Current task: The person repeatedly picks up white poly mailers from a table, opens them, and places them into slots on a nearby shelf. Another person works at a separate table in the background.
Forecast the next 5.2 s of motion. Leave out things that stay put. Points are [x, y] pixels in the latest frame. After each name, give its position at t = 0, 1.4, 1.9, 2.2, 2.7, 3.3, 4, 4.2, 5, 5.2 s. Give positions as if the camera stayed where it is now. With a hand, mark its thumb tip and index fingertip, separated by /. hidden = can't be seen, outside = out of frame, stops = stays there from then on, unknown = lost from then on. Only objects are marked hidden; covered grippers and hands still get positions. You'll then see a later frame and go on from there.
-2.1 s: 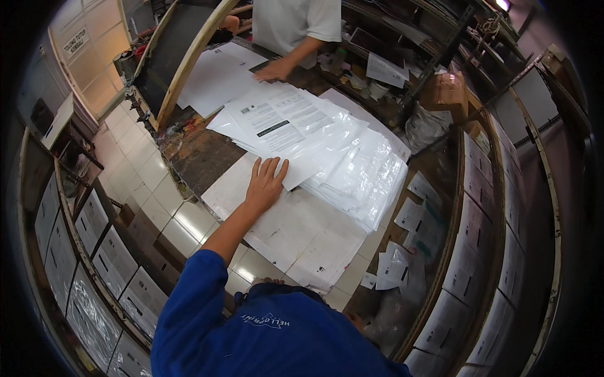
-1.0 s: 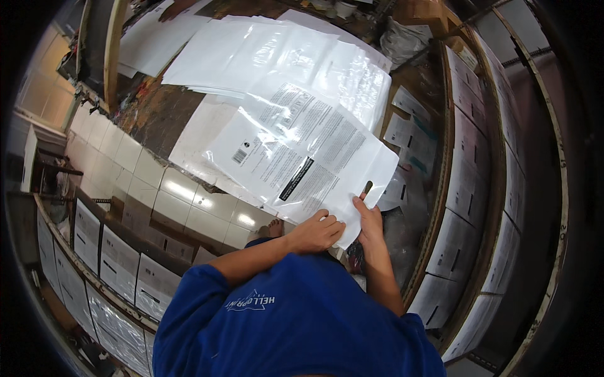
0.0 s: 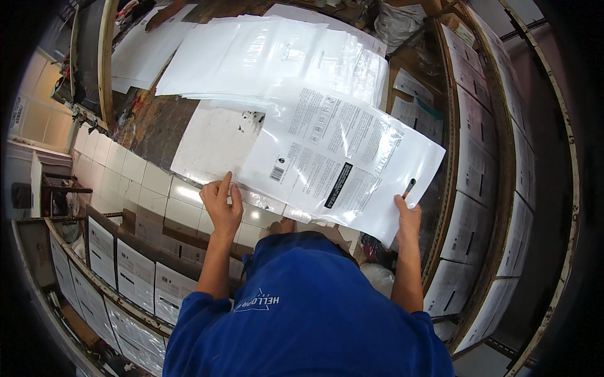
white printed poly mailer: [340, 160] [415, 300] [430, 302] [433, 298] [446, 290] stops
white printed poly mailer: hidden hidden hidden hidden hidden hidden [131, 53] [131, 53] [197, 77] [205, 94]
left hand: [234, 187]/[230, 172] [189, 149]/[183, 141] unknown
right hand: [397, 197]/[400, 193] [447, 303]/[451, 304] [464, 295]/[472, 297] [466, 293]/[471, 301] [396, 246]/[398, 241] [344, 245]/[347, 243] [332, 242]/[336, 238] [336, 246]/[340, 241] [331, 254]/[334, 253] [331, 250]/[332, 250]

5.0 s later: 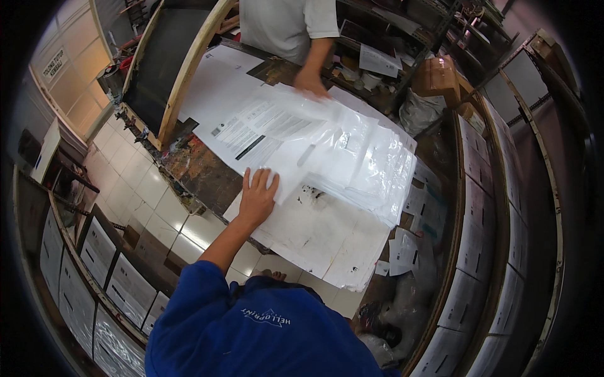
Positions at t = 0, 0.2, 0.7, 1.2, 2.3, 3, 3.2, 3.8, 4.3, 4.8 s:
white printed poly mailer: [269, 139] [277, 160] [318, 216] [324, 229] [352, 250] [389, 277] [411, 289] hidden hidden hidden
left hand: [271, 196]/[275, 176] [284, 217]/[292, 206] [324, 280]/[332, 271] [326, 296]/[336, 286] [257, 256]/[264, 244] [264, 246]/[270, 236] [267, 244]/[273, 234] [281, 226]/[279, 217] [313, 245]/[315, 235] [319, 250]/[323, 239]
right hand: [338, 319]/[340, 319] [342, 316]/[341, 316] [370, 279]/[360, 274] [356, 273]/[358, 272] [378, 287]/[379, 287] [410, 312]/[411, 310] [425, 322]/[426, 321] unknown

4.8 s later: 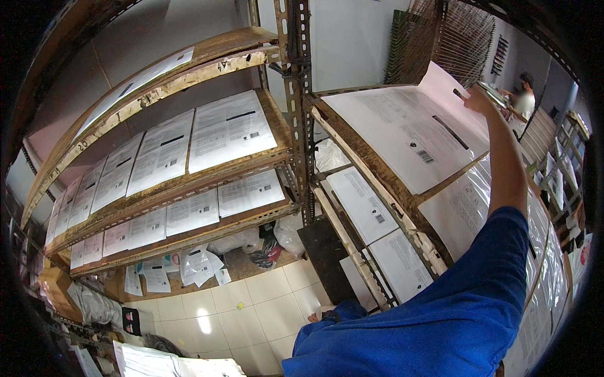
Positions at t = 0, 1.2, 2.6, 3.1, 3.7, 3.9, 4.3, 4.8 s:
white printed poly mailer: hidden hidden outside outside outside outside outside [474, 281]
right hand: [466, 101]/[467, 93] [178, 310]/[163, 307] outside/[259, 372] [257, 351]/[253, 347] [239, 328]/[235, 316] [248, 309]/[243, 289] [356, 275]/[348, 226] [524, 143]/[511, 111]

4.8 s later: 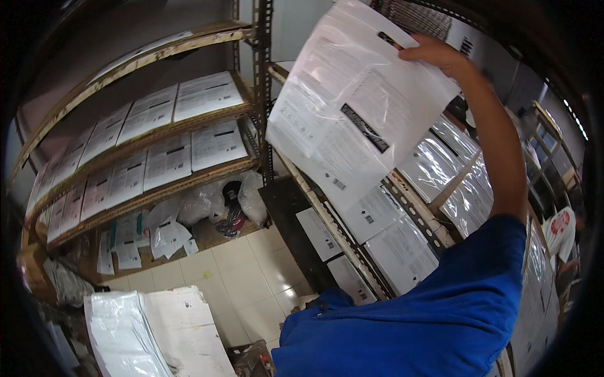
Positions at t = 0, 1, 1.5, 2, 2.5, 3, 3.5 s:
white printed poly mailer: [357, 108] [400, 151] [403, 149] [403, 144] [411, 126] hidden hidden
right hand: [399, 55]/[397, 47] [439, 116]/[437, 111] [451, 117]/[453, 107] [452, 119]/[452, 111] [424, 69]/[425, 58] [194, 267]/[176, 260] [292, 348]/[291, 347]

